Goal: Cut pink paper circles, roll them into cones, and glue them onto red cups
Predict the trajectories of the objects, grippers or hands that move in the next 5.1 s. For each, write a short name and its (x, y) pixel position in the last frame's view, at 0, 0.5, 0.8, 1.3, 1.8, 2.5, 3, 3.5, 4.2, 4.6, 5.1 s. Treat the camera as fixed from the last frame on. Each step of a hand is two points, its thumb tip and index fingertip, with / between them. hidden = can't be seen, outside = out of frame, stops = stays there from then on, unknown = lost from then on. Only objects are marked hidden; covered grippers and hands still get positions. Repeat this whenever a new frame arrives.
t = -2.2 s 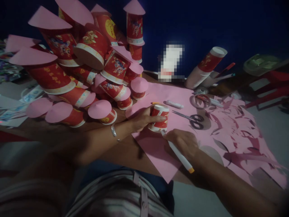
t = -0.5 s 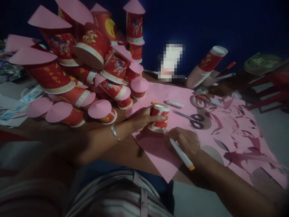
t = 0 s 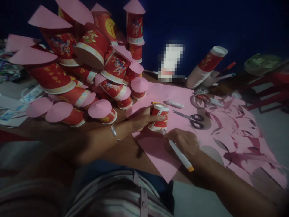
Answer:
white marker with yellow end: (180, 153) (180, 156) (180, 158) (179, 156) (179, 153) (178, 156) (176, 155) (180, 160) (178, 159) (181, 157) (182, 156)

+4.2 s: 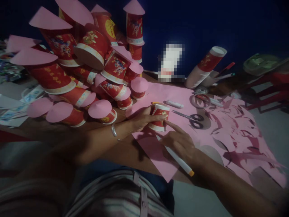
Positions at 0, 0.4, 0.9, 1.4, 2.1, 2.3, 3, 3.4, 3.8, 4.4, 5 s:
white marker with yellow end: (177, 159) (181, 156) (182, 155) (180, 154) (182, 155) (180, 154) (180, 151) (181, 153) (180, 154) (177, 152) (179, 150)
right hand: (162, 145)/(160, 147) (166, 138)/(165, 140) (167, 139)/(166, 140) (166, 138)/(165, 139) (166, 140)/(166, 141) (167, 139)/(165, 141) (167, 135)/(165, 137) (168, 137)/(166, 140) (167, 139)/(165, 141) (164, 138)/(163, 138) (166, 134)/(166, 136)

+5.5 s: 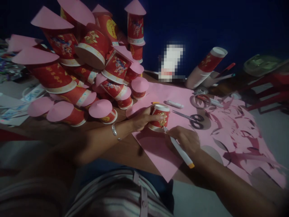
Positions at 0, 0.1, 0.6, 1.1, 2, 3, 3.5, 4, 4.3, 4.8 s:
white marker with yellow end: (180, 150) (180, 150) (180, 151) (179, 153) (179, 154) (179, 157) (176, 155) (181, 160) (179, 159) (183, 158)
right hand: (168, 133)/(168, 137) (168, 134)/(167, 137) (167, 136)/(167, 139) (170, 142)/(166, 143) (166, 138)/(165, 142) (165, 140)/(165, 144) (164, 139)/(163, 142) (165, 143)/(163, 145) (163, 145)/(162, 147) (166, 141)/(165, 141)

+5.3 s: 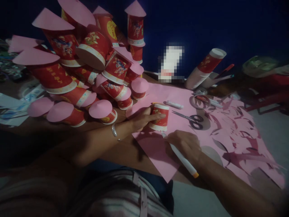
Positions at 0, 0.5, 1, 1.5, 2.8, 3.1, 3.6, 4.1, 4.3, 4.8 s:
white marker with yellow end: (182, 158) (182, 161) (182, 160) (181, 158) (181, 155) (181, 155) (179, 154) stops
left hand: (167, 115)/(165, 111) (162, 114)/(166, 108) (159, 111)/(165, 108) (165, 116)/(165, 110) stops

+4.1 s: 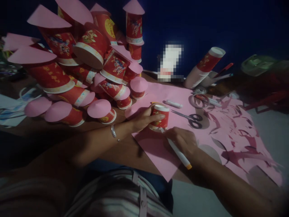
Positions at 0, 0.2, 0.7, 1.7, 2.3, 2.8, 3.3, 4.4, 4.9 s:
white marker with yellow end: (178, 151) (179, 151) (178, 152) (176, 154) (177, 150) (179, 151) (177, 154) (177, 155) (179, 159)
right hand: (166, 136)/(164, 138) (167, 136)/(165, 139) (167, 136)/(165, 140) (165, 137)/(163, 141) (166, 135)/(164, 138) (166, 139)/(166, 141) (166, 138)/(164, 141) (169, 145)/(164, 147) (169, 146)/(166, 149)

